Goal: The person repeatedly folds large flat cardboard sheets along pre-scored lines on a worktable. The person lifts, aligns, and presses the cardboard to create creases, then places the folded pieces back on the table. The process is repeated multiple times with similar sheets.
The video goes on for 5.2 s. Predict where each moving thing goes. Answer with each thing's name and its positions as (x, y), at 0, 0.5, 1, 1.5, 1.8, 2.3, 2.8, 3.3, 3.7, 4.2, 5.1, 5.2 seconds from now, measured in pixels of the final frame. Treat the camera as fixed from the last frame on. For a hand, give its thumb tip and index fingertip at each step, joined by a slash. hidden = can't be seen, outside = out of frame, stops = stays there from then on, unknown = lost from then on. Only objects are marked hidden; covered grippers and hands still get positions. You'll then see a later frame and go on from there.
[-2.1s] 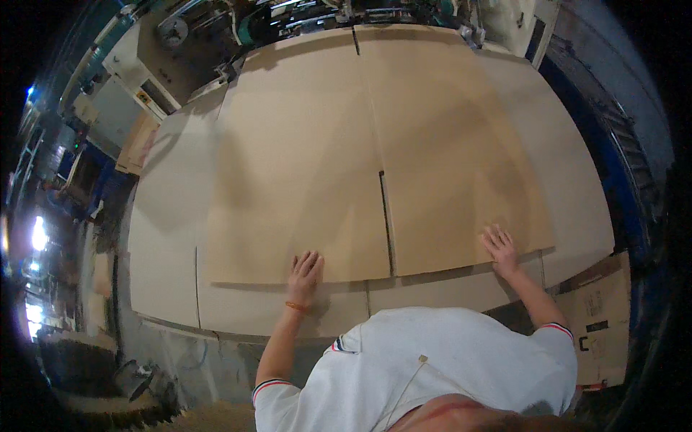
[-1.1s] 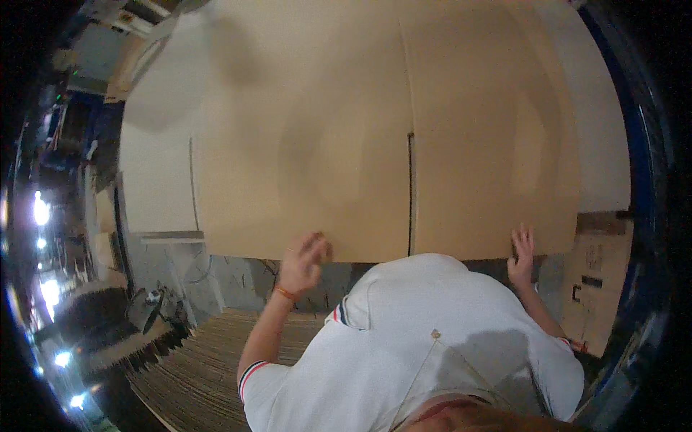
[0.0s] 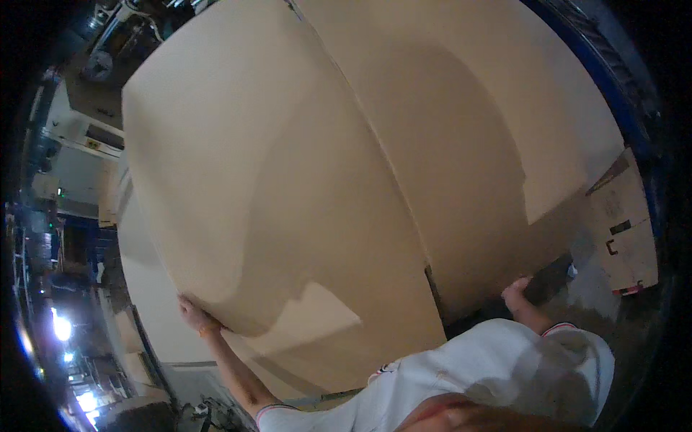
large slotted brown cardboard sheet: (362, 151) (327, 93) (337, 78) (293, 83) (314, 89) (373, 151) (381, 200) (360, 145) (359, 123) (366, 116) (362, 87) (357, 86)
left hand: (180, 291)/(190, 288) (199, 335)/(188, 337) (110, 267)/(127, 259) (114, 272)/(126, 272) (160, 304)/(173, 296) (159, 321)/(166, 318) (206, 306)/(213, 317) (191, 274)/(194, 284) (262, 271)/(240, 265) (349, 305)/(337, 274) (333, 282)/(333, 270) (332, 284)/(333, 272)
right hand: (527, 273)/(515, 268) (557, 254)/(554, 253) (584, 46)/(572, 47) (557, 28)/(561, 46) (578, 74)/(570, 79) (594, 119)/(591, 122) (566, 137)/(570, 148) (558, 109)/(563, 105) (492, 132)/(499, 113) (474, 261)/(473, 225) (529, 198)/(529, 162) (538, 192)/(537, 156)

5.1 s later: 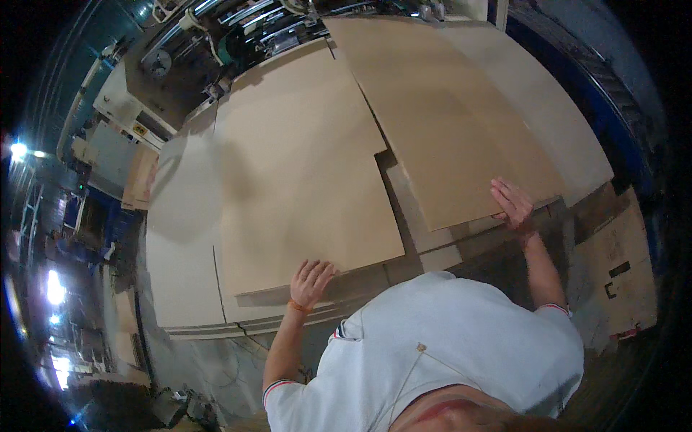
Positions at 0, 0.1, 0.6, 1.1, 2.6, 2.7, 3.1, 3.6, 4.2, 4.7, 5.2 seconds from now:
large slotted brown cardboard sheet: (362, 130) (358, 130) (358, 107) (348, 91) (331, 53) (330, 51) (328, 47) (316, 31) stops
large slotted brown cardboard sheet: (184, 238) (184, 238) (184, 238) (184, 238) (184, 238) (184, 238) (184, 238) (184, 238) (184, 238) (343, 139) (339, 141)
left hand: (328, 277)/(329, 265) (327, 277)/(329, 265) (331, 240)/(329, 220) (323, 230)/(309, 204) (290, 155)/(292, 133) (289, 145)/(291, 124) (279, 108)/(285, 97) (295, 131)/(291, 115) (248, 279)/(233, 277) (213, 306)/(211, 318) (184, 324)/(187, 317)
right hand: (489, 219)/(491, 191) (496, 215)/(497, 186) (464, 193)/(462, 169) (451, 191)/(444, 170) (419, 110)/(418, 91) (415, 101)/(414, 83) (397, 74)/(396, 59) (405, 71)/(408, 54) (437, 183)/(435, 168) (512, 237)/(527, 230) (496, 229)/(515, 230)

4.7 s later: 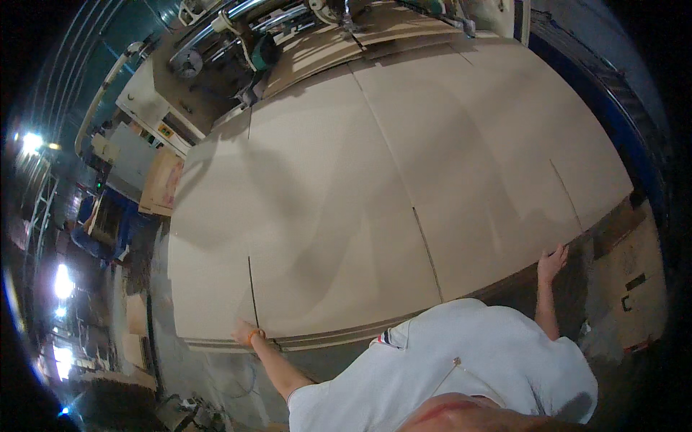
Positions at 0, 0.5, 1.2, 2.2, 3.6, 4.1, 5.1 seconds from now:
large slotted brown cardboard sheet: (389, 151) (387, 152) (384, 155) (365, 168) (398, 142) (394, 158) (419, 160)
left hand: (238, 321)/(234, 333) (205, 338)/(208, 332) (246, 336)/(236, 326) (307, 322)/(299, 308) (161, 328)/(161, 321) (200, 318)/(195, 313) (188, 331)/(184, 328)
right hand: (544, 249)/(558, 242) (528, 242)/(545, 242) (474, 190)/(469, 193) (367, 113)/(354, 127) (610, 207)/(602, 207) (614, 203)/(607, 201) (632, 248)/(628, 250)

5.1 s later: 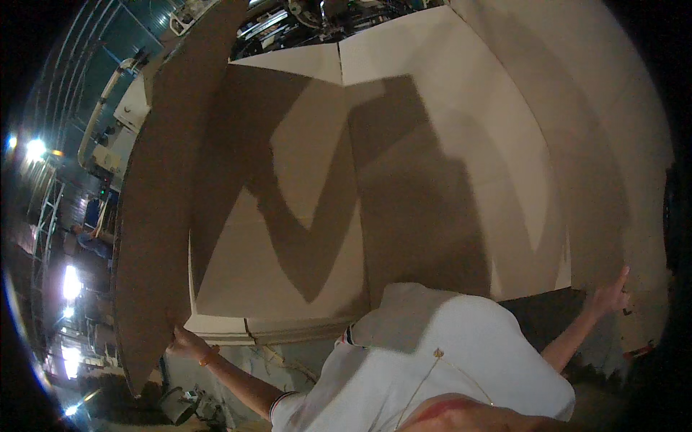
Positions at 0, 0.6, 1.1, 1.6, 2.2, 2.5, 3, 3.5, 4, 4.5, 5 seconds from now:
large slotted brown cardboard sheet: (357, 173) (341, 158) (352, 128) (352, 133) (334, 80) (338, 76) (330, 67) (335, 59) (320, 47) stops
large slotted brown cardboard sheet: (222, 326) (222, 326) (222, 326) (222, 326) (222, 326) (222, 326) (222, 326) (222, 326) (222, 326) (222, 326) (352, 149)
left hand: (171, 317)/(170, 315) (220, 259)/(219, 256) (324, 266)/(328, 251) (328, 262)/(331, 249) (319, 186)/(317, 172) (324, 206)/(312, 187) (305, 181)/(297, 168) (280, 131)/(282, 118) (289, 149)/(283, 135) (252, 302)/(241, 307) (231, 315)/(231, 324)
right hand: (622, 266)/(619, 267) (551, 183)/(544, 162) (506, 213)/(491, 192) (500, 217)/(484, 202) (472, 127)/(461, 117) (458, 161)/(453, 139) (446, 139)/(442, 126) (418, 81)/(412, 71) (413, 94)/(409, 79) (456, 201)/(456, 191) (527, 257)/(544, 253)

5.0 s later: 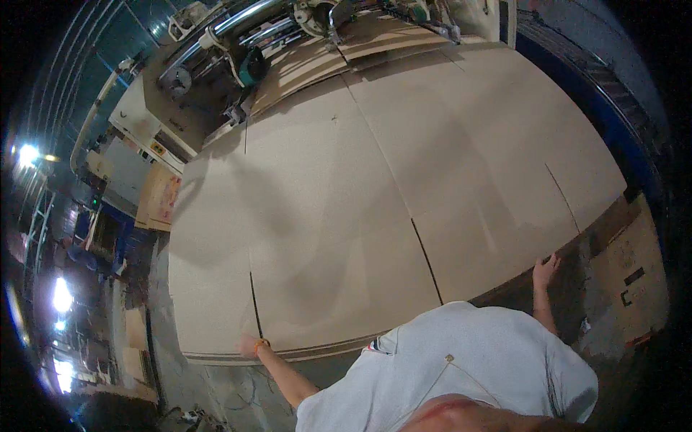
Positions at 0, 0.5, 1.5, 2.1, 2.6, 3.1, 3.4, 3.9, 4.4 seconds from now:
large slotted brown cardboard sheet: (384, 157) (388, 161) (388, 170) (359, 177) (385, 178) (380, 181) (380, 175) (389, 181) (395, 154)
left hand: (240, 335)/(240, 344) (202, 336)/(205, 330) (337, 331)/(336, 312) (305, 359)/(290, 350) (254, 305)/(245, 292) (221, 303)/(221, 294) (230, 303)/(226, 292) (244, 287)/(236, 277) (333, 263)/(333, 246)
right hand: (538, 257)/(553, 252) (524, 249)/(541, 239) (392, 119)/(391, 130) (343, 103)/(341, 99) (503, 165)/(511, 163) (596, 270)/(601, 273) (624, 259)/(627, 257) (599, 175)/(602, 169) (529, 187)/(521, 173)

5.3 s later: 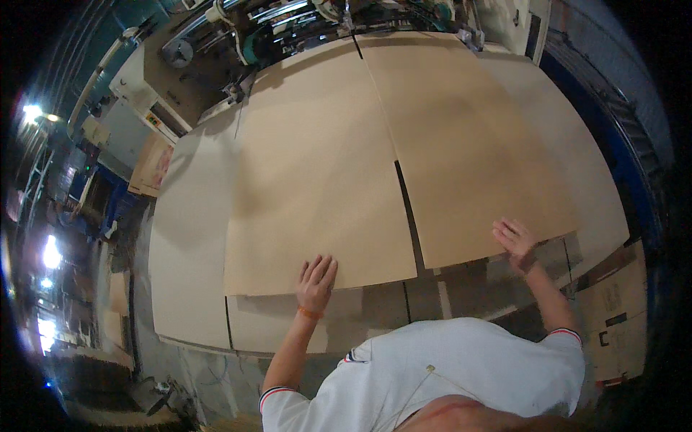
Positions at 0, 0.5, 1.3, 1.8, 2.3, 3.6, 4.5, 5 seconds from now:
large slotted brown cardboard sheet: (389, 140) (380, 94) (371, 78) (359, 57) (348, 45) (348, 45) hidden hidden
large slotted brown cardboard sheet: (191, 238) (191, 238) (191, 238) (191, 238) (191, 238) (191, 238) (354, 200) (393, 188)
left hand: (331, 271)/(335, 260) (337, 204)/(333, 185) (311, 169)/(308, 151) (287, 116)/(291, 104) (295, 217)/(291, 198) (205, 312)/(198, 324) (165, 330)/(163, 329) (298, 352)/(298, 332)
right hand: (506, 238)/(496, 229) (476, 169)/(466, 152) (440, 141)/(443, 124) (418, 86)/(424, 67) (445, 168)/(450, 145) (520, 287)/(540, 281) (469, 280)/(483, 267) (400, 136)/(388, 148)

